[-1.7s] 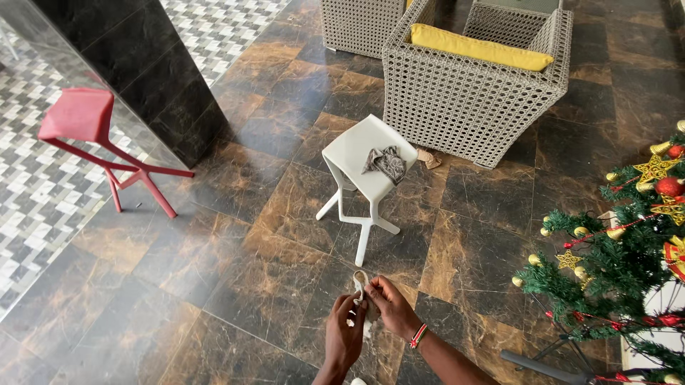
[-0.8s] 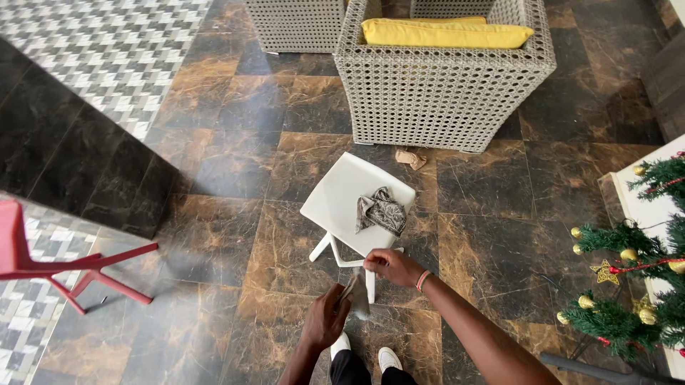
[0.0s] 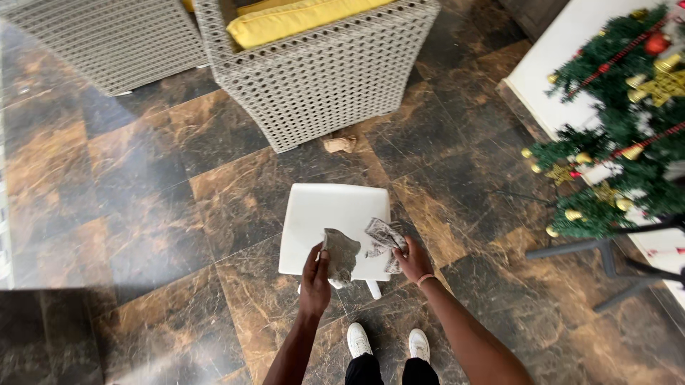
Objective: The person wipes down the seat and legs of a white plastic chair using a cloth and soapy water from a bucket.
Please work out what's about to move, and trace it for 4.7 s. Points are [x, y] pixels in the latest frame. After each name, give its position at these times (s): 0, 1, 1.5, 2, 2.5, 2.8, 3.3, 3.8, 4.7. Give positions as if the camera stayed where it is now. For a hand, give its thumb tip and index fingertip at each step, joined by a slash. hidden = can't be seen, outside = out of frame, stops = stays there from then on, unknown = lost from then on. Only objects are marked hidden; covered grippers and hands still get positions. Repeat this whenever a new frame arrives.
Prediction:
dark patterned cloth: [385, 241] outside outside outside outside hidden hidden hidden hidden
light grey cloth: [340, 255] [322, 240] [349, 235] [349, 235] [349, 235] [349, 235] [349, 235] [338, 241] [311, 209]
left hand: [324, 253]/[332, 241] [396, 247]/[389, 236] [455, 320]/[449, 304] [452, 319]/[447, 302] [441, 317]/[435, 299] [407, 302]/[402, 289] [325, 282]/[322, 270] [315, 253]/[314, 232] [288, 235]/[286, 227]
right hand: [394, 248]/[404, 236] outside outside outside outside outside [465, 319]/[465, 312] [330, 246]/[352, 236] [283, 213]/[302, 191]

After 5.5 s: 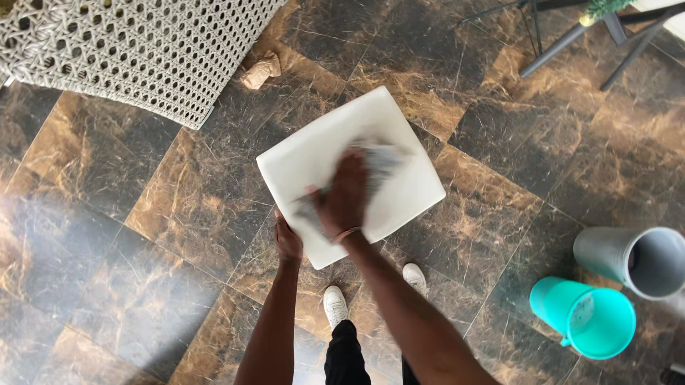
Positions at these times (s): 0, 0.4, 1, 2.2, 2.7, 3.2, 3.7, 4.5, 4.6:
light grey cloth: [359, 174] [358, 149] [294, 166] [403, 191] [344, 172] [411, 195] [343, 125] [349, 120] [328, 114]
left hand: [280, 219]/[290, 215] [283, 212]/[299, 209] [288, 215]/[300, 208] [300, 211]/[315, 208] [297, 212]/[311, 207] [284, 220]/[296, 221] [287, 221]/[294, 217] [283, 220]/[294, 214] [281, 219]/[293, 215]
right hand: [310, 188]/[348, 157] [325, 154]/[361, 129] [245, 186]/[280, 177] [408, 184]/[442, 180] [322, 178]/[349, 155] [394, 192]/[429, 181] [292, 145]/[341, 126] [334, 103]/[342, 101] [306, 119]/[316, 107]

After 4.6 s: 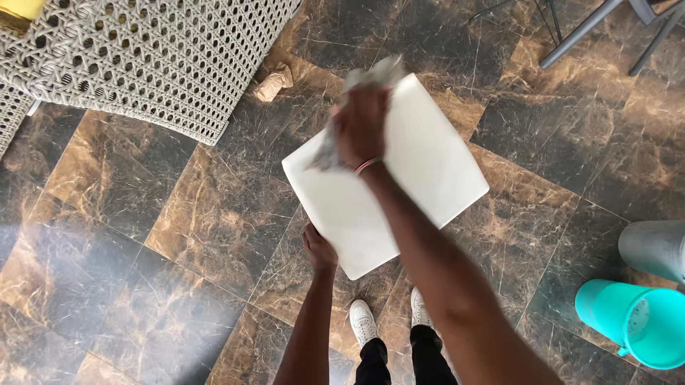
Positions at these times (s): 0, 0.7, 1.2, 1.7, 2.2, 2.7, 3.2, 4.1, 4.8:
light grey cloth: [353, 112] [363, 205] [347, 199] [431, 186] [330, 197] [464, 185] [451, 176] [432, 177] [438, 155]
left hand: [307, 227]/[319, 222] [309, 224]/[322, 215] [314, 127]/[307, 154] [324, 131]/[304, 148] [319, 128]/[308, 149] [323, 127]/[308, 147] [316, 128]/[305, 148] [342, 123]/[322, 147] [324, 126]/[306, 138]
right hand: [333, 112]/[344, 99] [351, 195]/[384, 174] [317, 198]/[343, 156] [456, 140]/[460, 146] [297, 221]/[322, 183] [451, 164]/[481, 156] [474, 153]/[485, 152] [412, 163]/[438, 161] [473, 134]/[460, 153]

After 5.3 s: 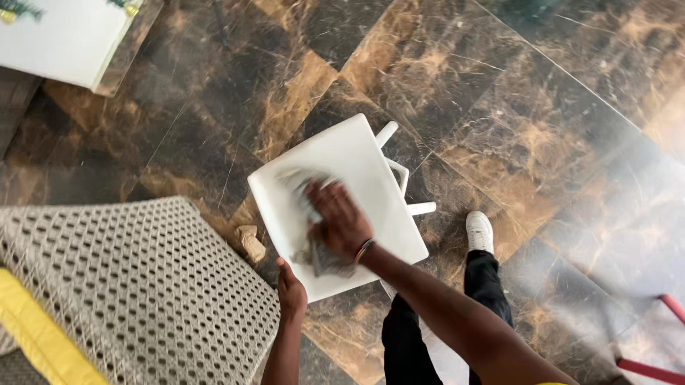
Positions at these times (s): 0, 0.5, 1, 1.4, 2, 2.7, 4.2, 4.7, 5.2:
white plastic chair: [337, 206] [337, 206] [337, 206] [334, 210] [301, 228] [302, 212] hidden hidden [315, 196]
light grey cloth: [316, 225] [300, 239] [405, 251] [396, 259] [330, 288] [334, 259] [395, 220] [399, 218] [377, 219]
left hand: [280, 263]/[288, 261] [287, 263]/[299, 262] [293, 273]/[305, 276] [292, 270]/[287, 266] [288, 260]/[263, 234] [292, 238]/[274, 217] unknown
right hand: [314, 225]/[309, 190] [300, 262]/[296, 237] [367, 266]/[393, 245] [426, 243]/[420, 245] [352, 277]/[346, 285] [333, 257]/[335, 244] [405, 202]/[419, 201] [400, 206]/[418, 206] [385, 226]/[387, 218]

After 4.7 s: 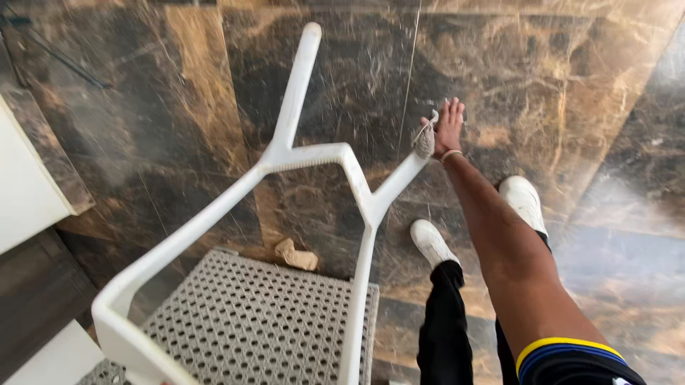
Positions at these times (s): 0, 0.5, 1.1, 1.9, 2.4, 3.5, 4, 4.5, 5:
white plastic chair: hidden [240, 286] [216, 295] [162, 325] [154, 326] [135, 347] [113, 351] [110, 356] [114, 376]
light grey cloth: [426, 136] [386, 187] [298, 134] [323, 152] [339, 164] [339, 197] [333, 166] [315, 156] [109, 276]
right hand: [418, 120]/[445, 100] [404, 190]/[401, 173] [290, 140]/[294, 129] [324, 164]/[317, 139] [339, 190]/[328, 166] [343, 176]/[331, 173] [348, 172]/[318, 164] [328, 167]/[298, 166] [109, 293]/[87, 287]

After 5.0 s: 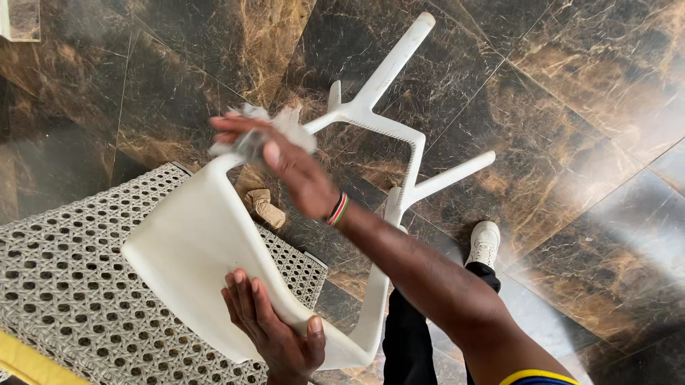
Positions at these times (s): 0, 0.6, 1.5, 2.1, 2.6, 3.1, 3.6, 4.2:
white plastic chair: [268, 235] [262, 241] [235, 231] hidden hidden [253, 230] [244, 237] [268, 242]
light grey cloth: [268, 132] [327, 127] [344, 102] [345, 98] [342, 94] [348, 104] [411, 148] [400, 205]
left hand: [313, 320]/[255, 282] [299, 325]/[245, 288] [277, 330]/[229, 301] unknown
right hand: [271, 149]/[224, 131] [340, 126]/[322, 109] [353, 109]/[342, 94] [351, 115]/[346, 111] [353, 97]/[343, 88] [354, 111]/[343, 106] [409, 169]/[394, 157] [408, 208]/[393, 206]

